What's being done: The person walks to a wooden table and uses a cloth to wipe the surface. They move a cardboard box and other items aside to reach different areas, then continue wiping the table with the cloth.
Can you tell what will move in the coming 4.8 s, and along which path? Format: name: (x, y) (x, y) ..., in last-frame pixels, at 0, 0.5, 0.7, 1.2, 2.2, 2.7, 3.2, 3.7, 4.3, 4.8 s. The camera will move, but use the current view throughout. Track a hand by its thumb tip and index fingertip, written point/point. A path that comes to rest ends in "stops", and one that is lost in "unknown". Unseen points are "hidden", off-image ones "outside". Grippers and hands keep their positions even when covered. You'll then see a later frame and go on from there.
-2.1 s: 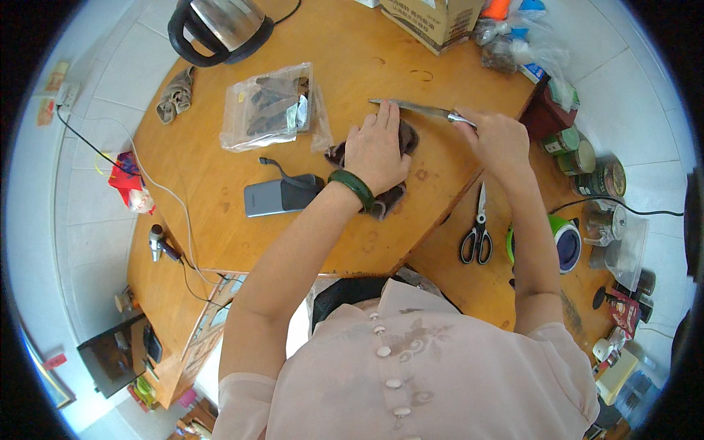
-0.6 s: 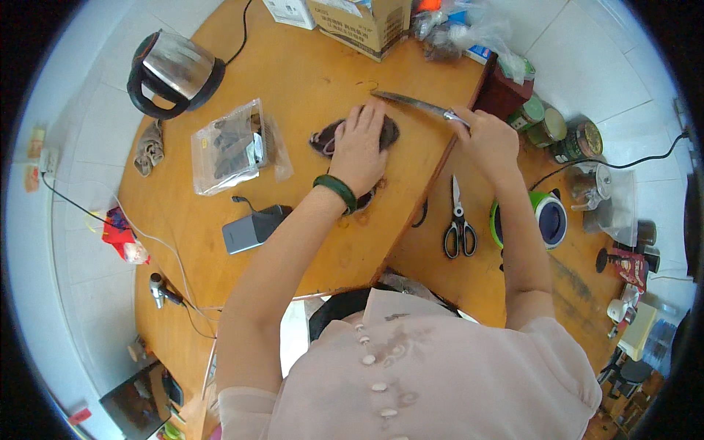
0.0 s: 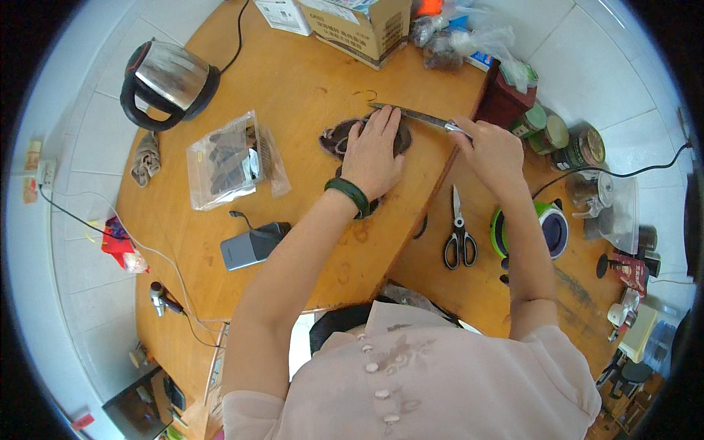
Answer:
dark brown cloth: (365, 152) (370, 144) (372, 149) (374, 148) (369, 141) (369, 141) (368, 138) (368, 135) (375, 137) (378, 139)
long knife with metal handle: (430, 120) (429, 113) (430, 114) (432, 115) (416, 104) (416, 103) (416, 101) (415, 100) (424, 104) (429, 105)
left hand: (394, 149)/(392, 107) (398, 147)/(394, 104) (399, 147)/(392, 106) (401, 149)/(393, 106) (394, 136)/(379, 97) (394, 135)/(379, 95) unknown
right hand: (453, 133)/(458, 122) (455, 129)/(460, 119) (454, 131)/(459, 120) (455, 128)/(460, 118) (439, 119)/(446, 111) (440, 112)/(444, 103) (438, 110)/(442, 101) (440, 110)/(447, 104) (449, 115)/(459, 112) (451, 120)/(458, 111)

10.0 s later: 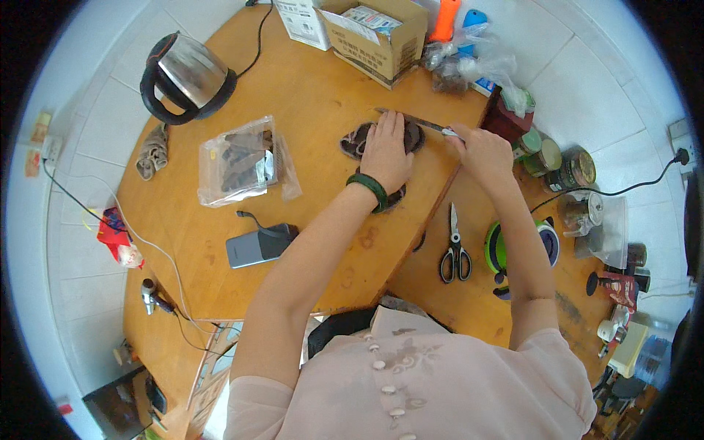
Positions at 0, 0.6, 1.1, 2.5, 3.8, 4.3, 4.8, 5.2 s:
dark brown cloth: (382, 153) (384, 150) (389, 157) (384, 157) (343, 102) (372, 56) (369, 134) (351, 148)
long knife with metal handle: (429, 124) (432, 122) (438, 126) (477, 107) hidden hidden (680, 277) (683, 203)
open brown cardboard box: (374, 40) (374, 40) (374, 40) (374, 40) (596, 86) (623, 244) (600, 221) (577, 185)
left hand: (407, 155)/(398, 116) (410, 150)/(400, 113) (411, 155)/(404, 117) (381, 165)/(392, 142) (334, 101)/(342, 85) (392, 66)/(386, 52) (376, 162)/(380, 128) (340, 146)/(359, 129)
right hand: (451, 140)/(458, 133) (453, 137)/(461, 130) (458, 140)/(463, 132) (484, 149)/(490, 131) (670, 129)/(666, 135) (655, 306)/(658, 303) (641, 274)/(644, 271) (632, 218)/(631, 216)

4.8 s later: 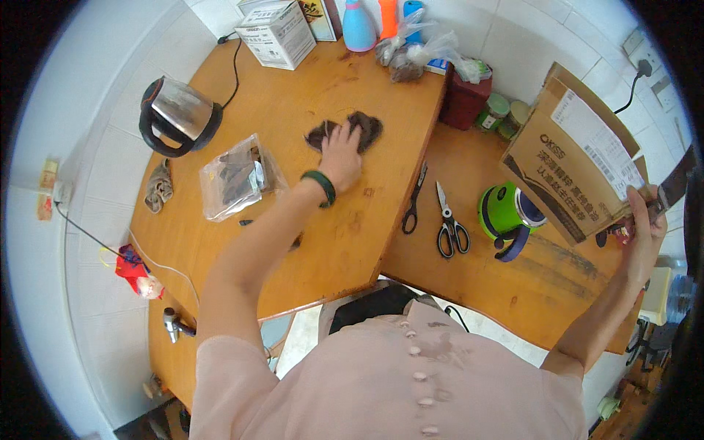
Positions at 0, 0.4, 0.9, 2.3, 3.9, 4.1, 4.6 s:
dark brown cloth: (345, 134) (329, 148) (346, 139) (312, 142) stops
long knife with metal handle: (676, 181) (646, 100) (624, 81) (606, 78) (588, 67) (584, 65) (589, 75)
open brown cardboard box: (574, 154) (533, 122) (519, 126) (508, 126) (502, 111) (503, 109) (507, 114)
left hand: (356, 158)/(354, 127) (319, 148)/(333, 130) (358, 145)/(356, 128) (342, 121)/(341, 117) (335, 112)/(332, 109) (333, 107)/(328, 105) (334, 113)/(329, 112)
right hand: (633, 193)/(637, 190) (599, 134)/(600, 135) (580, 128)/(582, 129) (563, 129)/(565, 131) (552, 109)/(552, 109) (554, 111)/(553, 110) (554, 114)/(553, 114)

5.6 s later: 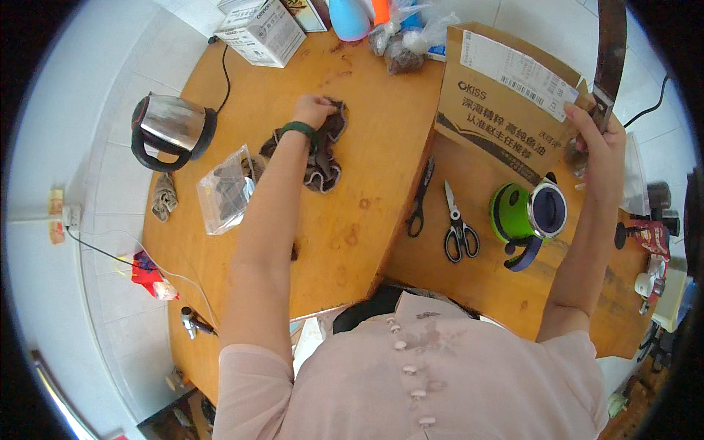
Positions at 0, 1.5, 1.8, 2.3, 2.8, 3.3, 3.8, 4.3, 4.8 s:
dark brown cloth: (312, 150) (307, 154) (311, 153) (314, 157) (315, 151) (312, 159) (310, 167) (310, 163) (296, 143)
long knife with metal handle: (608, 60) (616, 64) (607, 55) (599, 51) (602, 49) (624, 61) (623, 66) (623, 55) (584, 12)
open brown cardboard box: (512, 101) (520, 105) (511, 101) (498, 99) (508, 100) (524, 106) (524, 111) (518, 103) (482, 87)
left hand: (334, 111)/(328, 111) (319, 119)/(313, 120) (332, 116)/(325, 117) (336, 119)/(329, 119) (339, 112)/(332, 109) (331, 133)/(341, 112) (330, 146)/(341, 118) (330, 134)/(334, 113) (327, 121)/(316, 103)
right hand: (570, 107)/(570, 101) (579, 106)/(578, 100) (572, 101)/(570, 94) (562, 95)/(561, 91) (567, 95)/(565, 89) (585, 107)/(584, 105) (584, 113)/(582, 107) (578, 106)/(579, 101) (546, 77)/(547, 74)

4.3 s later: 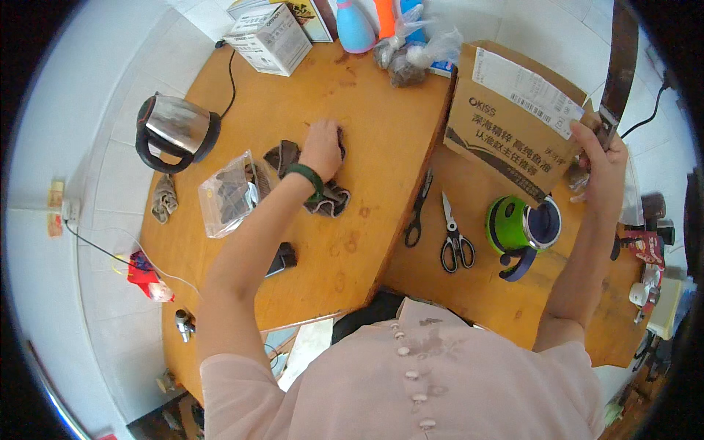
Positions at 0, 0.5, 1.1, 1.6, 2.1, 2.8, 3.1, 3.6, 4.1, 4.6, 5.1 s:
dark brown cloth: (312, 172) (299, 151) (335, 176) (323, 157) (322, 132) (330, 133) stops
long knife with metal handle: (619, 73) (585, 33) (286, 75) (405, 77) (388, 83) stops
open brown cardboard box: (517, 119) (483, 103) (288, 85) (247, 99) stops
left hand: (334, 143)/(338, 123) (330, 130)/(320, 112) (388, 183)/(382, 154) (356, 134)/(344, 113) (352, 102)/(343, 89) (368, 102)/(364, 75) stops
right hand: (575, 122)/(576, 118) (545, 96)/(546, 92) (292, 87)/(297, 76) (404, 100)/(413, 87) (408, 119)/(412, 100) (404, 100)/(401, 89) (407, 95)/(403, 87) (411, 100)/(406, 89) stops

